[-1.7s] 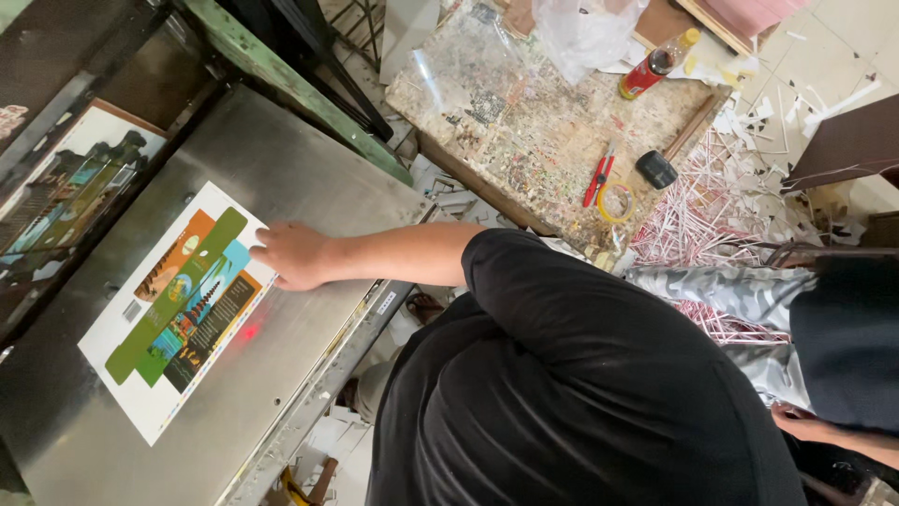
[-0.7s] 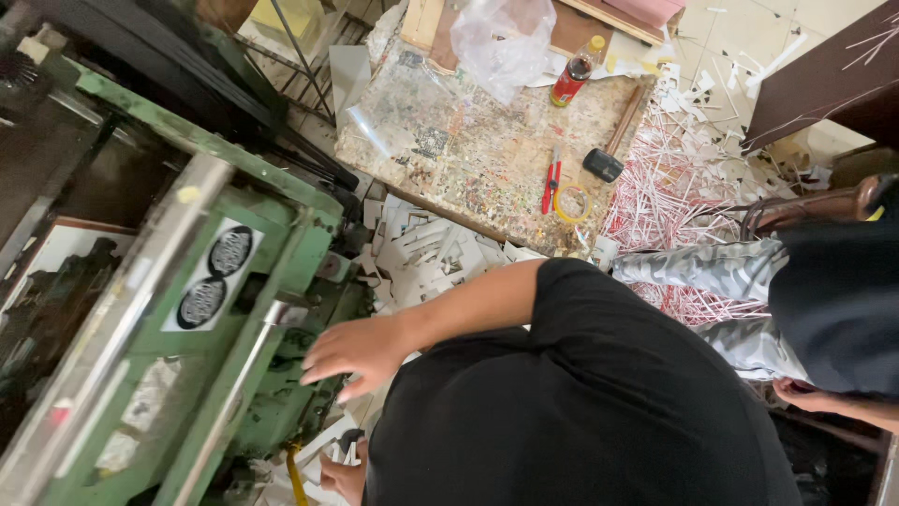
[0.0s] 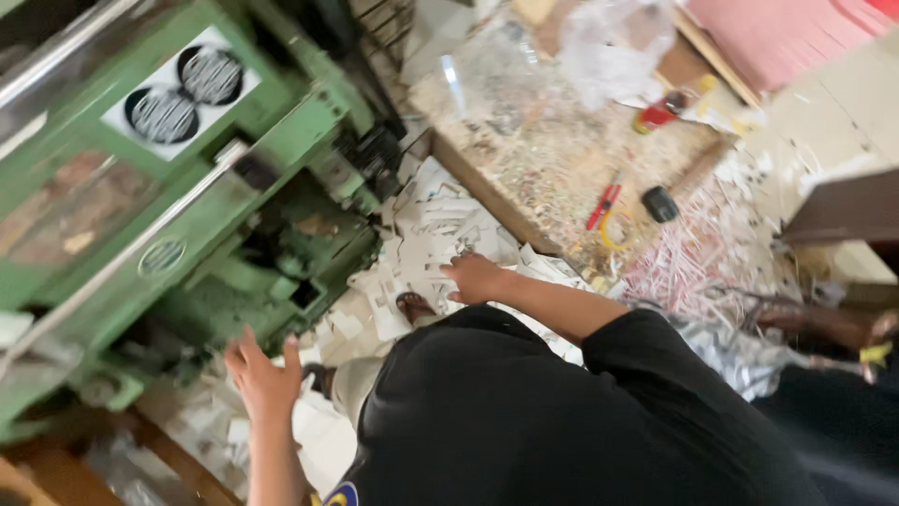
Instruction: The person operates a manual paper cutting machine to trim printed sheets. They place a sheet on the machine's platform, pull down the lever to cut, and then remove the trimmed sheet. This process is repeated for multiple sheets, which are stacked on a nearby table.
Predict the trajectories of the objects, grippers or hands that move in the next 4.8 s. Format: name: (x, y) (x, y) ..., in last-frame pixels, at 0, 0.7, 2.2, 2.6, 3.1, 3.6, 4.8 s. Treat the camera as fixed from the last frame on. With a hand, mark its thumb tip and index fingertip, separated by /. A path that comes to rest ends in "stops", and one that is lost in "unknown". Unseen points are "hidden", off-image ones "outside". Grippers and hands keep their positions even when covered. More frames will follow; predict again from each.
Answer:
printed packaging sheet: hidden (211, 278) (211, 278) (226, 284) (185, 440) outside hidden
left hand: (292, 356)/(245, 342) (290, 446)/(225, 460) (213, 440)/(165, 471) (209, 499)/(191, 491) outside outside outside
right hand: (453, 307)/(443, 282) (357, 335)/(334, 310) (333, 300)/(294, 270) (302, 358)/(285, 313) (345, 444)/(314, 421) (337, 404)/(313, 384) (336, 419)/(317, 392)

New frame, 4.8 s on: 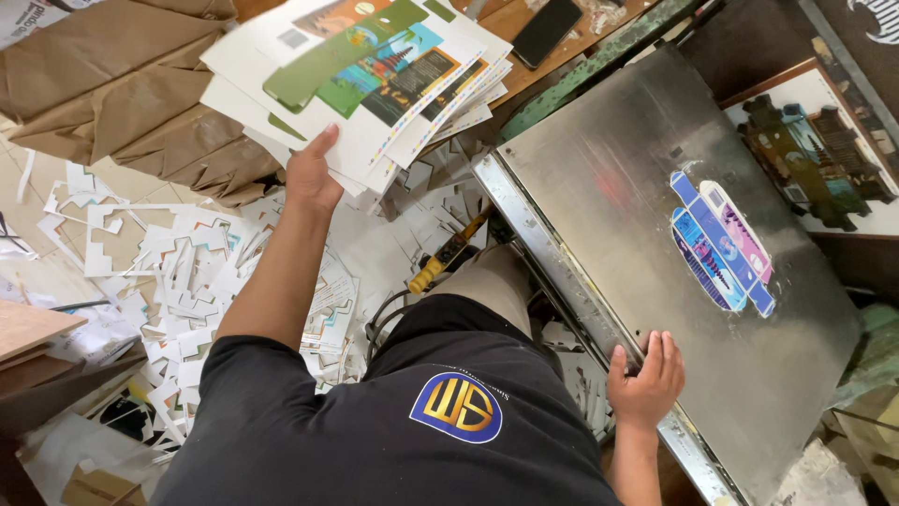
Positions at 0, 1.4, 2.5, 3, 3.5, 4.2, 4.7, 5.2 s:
stack of printed packaging sheets: (358, 77) (376, 140) (391, 146) (383, 134) (705, 205) (783, 329) (734, 321) (713, 320)
left hand: (339, 133)/(340, 133) (354, 209)/(350, 209) (385, 200)/(385, 200) (326, 99)/(308, 117) (523, 196)/(559, 178) (661, 230)/(682, 198) (631, 232)/(643, 215) (614, 245)/(632, 220)
right hand: (626, 357)/(656, 344) (619, 355)/(656, 344) (623, 358)/(657, 346) (624, 359)/(655, 346) (713, 356)/(679, 346) outside (835, 471)/(883, 453) (785, 432)/(834, 421)

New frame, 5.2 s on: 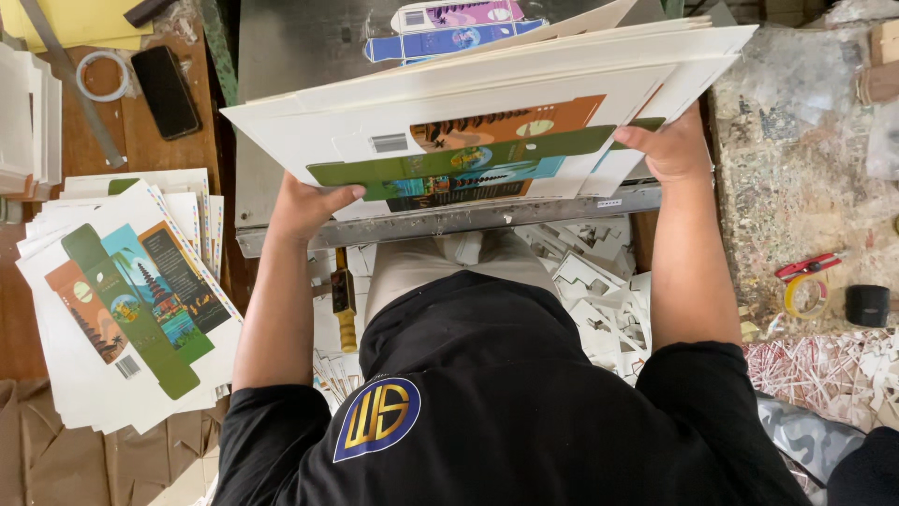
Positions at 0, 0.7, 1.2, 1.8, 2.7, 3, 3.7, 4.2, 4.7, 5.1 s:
stack of printed packaging sheets: (485, 141) (480, 142) (465, 110) (459, 96) (470, 109) (536, 193) (600, 286) (571, 264) (570, 272) (569, 272)
left hand: (362, 196)/(349, 163) (353, 192)/(330, 166) (359, 147)/(302, 113) (353, 136)/(303, 101) (366, 143)/(332, 119) (401, 182)/(408, 171) (489, 257)/(486, 257) (498, 223)/(487, 235) (508, 216)/(501, 244) (513, 220)/(525, 228)
right hand: (617, 141)/(633, 89) (620, 129)/(613, 58) (584, 93)/(590, 46) (576, 88)/(588, 25) (578, 114)/(593, 79) (637, 215)/(650, 179) (726, 333)/(680, 284) (599, 252)/(590, 249) (607, 265)/(597, 264) (603, 268)/(589, 265)

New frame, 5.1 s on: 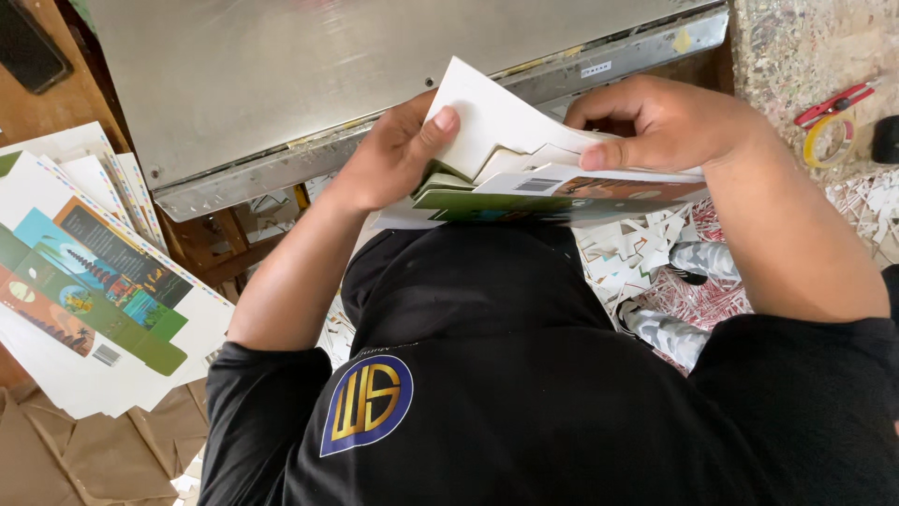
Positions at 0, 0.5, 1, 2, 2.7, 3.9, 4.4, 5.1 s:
stack of printed packaging sheets: (541, 176) (545, 183) (543, 191) (542, 175) (527, 177) (547, 151) (535, 151) (545, 155)
left hand: (454, 121)/(478, 127) (459, 133)/(476, 154) (472, 138)/(502, 137) (441, 142)/(463, 142) (440, 132)/(472, 117) (528, 187)/(513, 154) (514, 213)/(503, 184) (493, 208)/(474, 183)
right hand: (584, 162)/(568, 161) (585, 186)/(564, 180) (580, 184)/(566, 188) (578, 160)/(554, 159) (568, 160)/(556, 178) (628, 158)/(644, 170) (645, 165)/(648, 164) (679, 190)/(653, 141)

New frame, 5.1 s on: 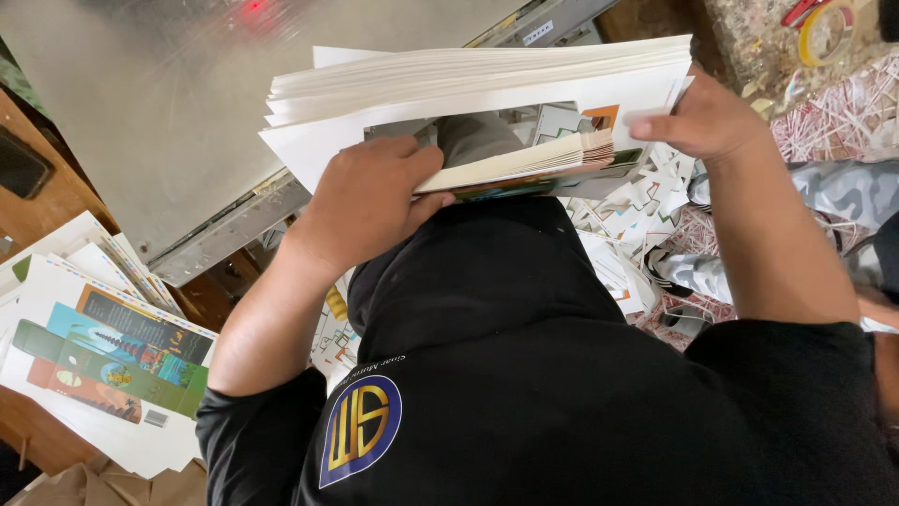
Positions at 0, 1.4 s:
stack of printed packaging sheets: (492, 134) (469, 180)
left hand: (450, 203)/(424, 182) (376, 275)/(381, 268)
right hand: (644, 133)/(607, 87) (635, 129)/(603, 118)

